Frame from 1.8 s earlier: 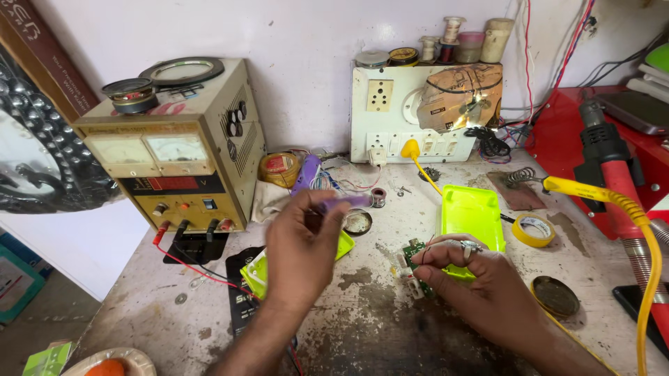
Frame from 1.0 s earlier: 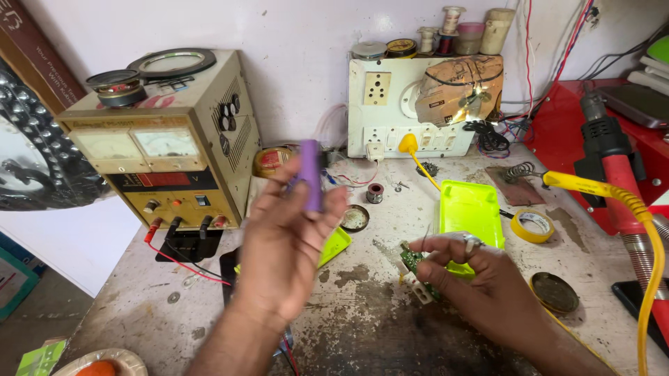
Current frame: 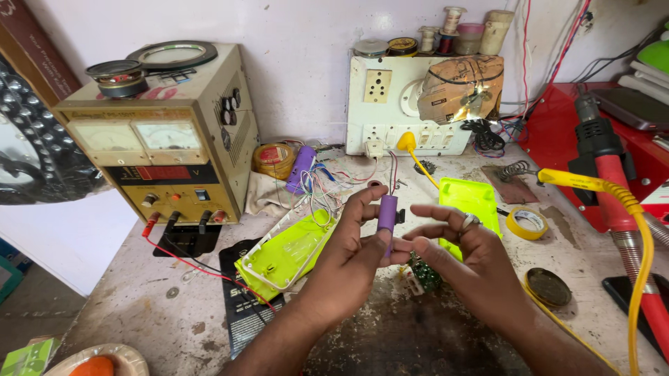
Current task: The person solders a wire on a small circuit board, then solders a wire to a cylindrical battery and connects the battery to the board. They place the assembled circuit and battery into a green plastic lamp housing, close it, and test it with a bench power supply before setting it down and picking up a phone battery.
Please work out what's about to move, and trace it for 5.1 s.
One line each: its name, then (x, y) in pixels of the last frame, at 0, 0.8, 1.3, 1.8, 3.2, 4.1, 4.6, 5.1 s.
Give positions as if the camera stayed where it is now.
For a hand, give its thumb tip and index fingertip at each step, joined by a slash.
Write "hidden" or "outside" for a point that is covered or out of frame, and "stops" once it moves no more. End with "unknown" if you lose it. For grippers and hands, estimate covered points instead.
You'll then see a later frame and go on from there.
purple cylindrical battery with wires: (386, 222) (301, 196) (302, 199) (200, 174) (378, 248) (398, 274) (399, 287) (393, 273)
left hand: (382, 235)/(382, 191) (313, 208)/(305, 183) (317, 204)/(310, 193) (213, 164)/(207, 160) (378, 256)/(379, 217) (420, 301)/(421, 291) (407, 291)/(412, 291) (412, 293)/(410, 288)
right hand: (421, 245)/(415, 218) (439, 205)/(436, 202) (494, 336)/(496, 325) (373, 205)/(372, 196) (418, 322)/(407, 312) (436, 299)/(421, 301) (435, 310)/(419, 302) (451, 283)/(438, 286)

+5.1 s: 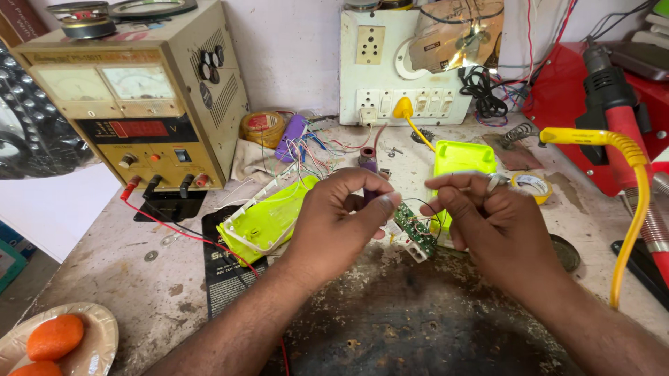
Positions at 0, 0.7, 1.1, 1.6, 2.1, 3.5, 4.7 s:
purple cylindrical battery with wires: (370, 183) (380, 186) (393, 190) (396, 185) (401, 184) (423, 212) (426, 218)
left hand: (393, 204)/(392, 201) (389, 205)/(398, 174) (404, 235)/(410, 168) (406, 229)/(412, 157) (408, 228)/(382, 125) (402, 241)/(442, 166) (407, 246)/(436, 183)
right hand: (441, 196)/(427, 206) (428, 219)/(424, 205) (426, 226)/(423, 215) (425, 225)/(423, 217) (430, 224)/(427, 217) (461, 199)/(452, 183) (459, 201)/(452, 193)

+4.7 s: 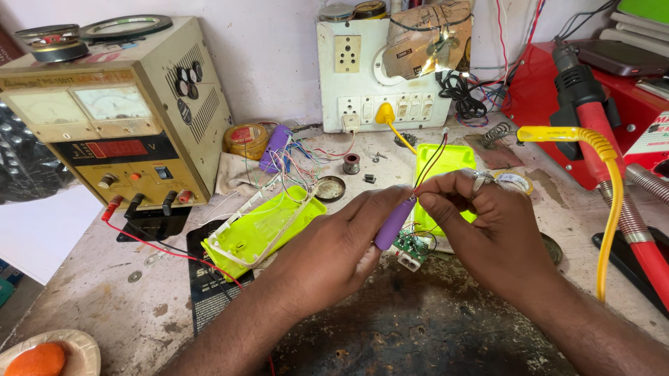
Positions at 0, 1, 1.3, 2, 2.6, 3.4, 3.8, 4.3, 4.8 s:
purple cylindrical battery with wires: (394, 222) (356, 208) (343, 190) (353, 195) (401, 191) (387, 219) (369, 223) (366, 220) (377, 224)
small green and brown circuit board: (411, 248) (396, 255) (384, 233) (406, 229) (455, 226) (425, 279) (425, 279) (421, 279) (436, 266)
green lamp housing half with LED panel: (444, 178) (444, 178) (444, 178) (444, 178) (444, 178) (388, 205) (350, 258) stops
left hand: (379, 250)/(401, 187) (366, 246)/(349, 171) (352, 223)/(333, 180) (362, 218)/(351, 186) (413, 200)/(395, 187) (399, 253)/(379, 214) (380, 256)/(357, 203) (380, 249)/(359, 209) (389, 252)/(368, 207)
right hand: (427, 204)/(421, 196) (445, 194)/(445, 182) (441, 233)/(434, 188) (424, 220)/(422, 203) (466, 202)/(456, 190) (460, 243)/(441, 219) (441, 225)/(408, 215) (430, 304)/(441, 260) (450, 254)/(439, 246)

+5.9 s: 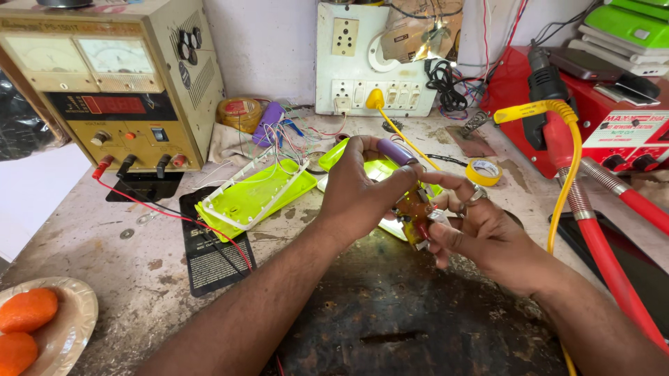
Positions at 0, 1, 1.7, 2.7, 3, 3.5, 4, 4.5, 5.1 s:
purple cylindrical battery with wires: (397, 154) (414, 140) (411, 141) (415, 139) (420, 142) (419, 145) (418, 150) (419, 151) (409, 143)
left hand: (421, 166)/(392, 149) (426, 160)/(401, 132) (425, 164)/(399, 133) (431, 165)/(402, 129) (433, 169)/(406, 130) (431, 169)/(406, 140) (431, 175)/(408, 150) (434, 176)/(409, 144) (428, 162)/(397, 141)
right hand: (436, 224)/(422, 185) (431, 228)/(417, 218) (428, 232)/(414, 215) (452, 211)/(424, 196) (441, 217)/(425, 205) (436, 223)/(424, 199) (436, 219)/(421, 203) (438, 217)/(424, 202) (429, 253)/(427, 184)

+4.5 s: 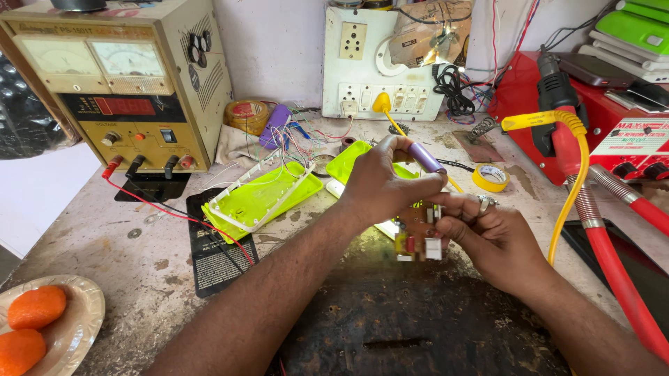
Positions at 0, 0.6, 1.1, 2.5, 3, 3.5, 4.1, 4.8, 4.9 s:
purple cylindrical battery with wires: (425, 159) (415, 150) (411, 149) (414, 153) stops
small green and brown circuit board: (418, 231) (425, 219) (421, 219) (420, 222) (422, 223) (416, 228) stops
left hand: (441, 184)/(415, 151) (435, 170)/(403, 147) (432, 171)/(399, 144) (432, 175)/(400, 147) (435, 174)/(404, 140) (435, 177)/(409, 156) (438, 179)/(408, 156) (437, 178)/(410, 158) (436, 175)/(406, 153)
right hand: (444, 226)/(430, 210) (434, 263)/(434, 192) (434, 253)/(431, 187) (436, 251)/(430, 198) (453, 221)/(436, 187) (442, 226)/(427, 203) (441, 225)/(426, 208) (442, 220)/(429, 202) (441, 226)/(429, 201)

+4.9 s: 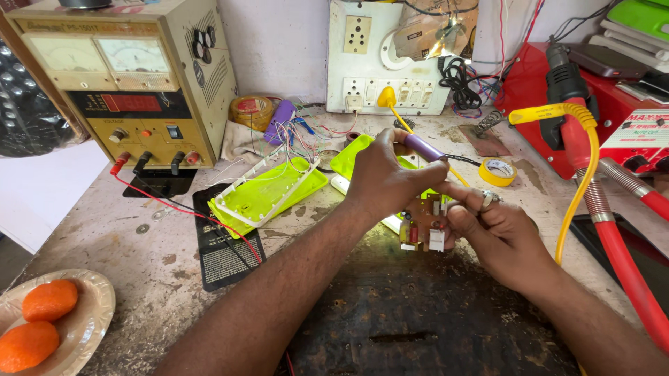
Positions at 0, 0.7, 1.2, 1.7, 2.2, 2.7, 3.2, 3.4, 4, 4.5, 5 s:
right hand: (448, 222)/(435, 197) (439, 250)/(439, 193) (440, 249)/(439, 193) (444, 220)/(431, 199) (443, 223)/(432, 200) (445, 222)/(433, 200) (441, 246)/(440, 186) (439, 253)/(441, 194) stops

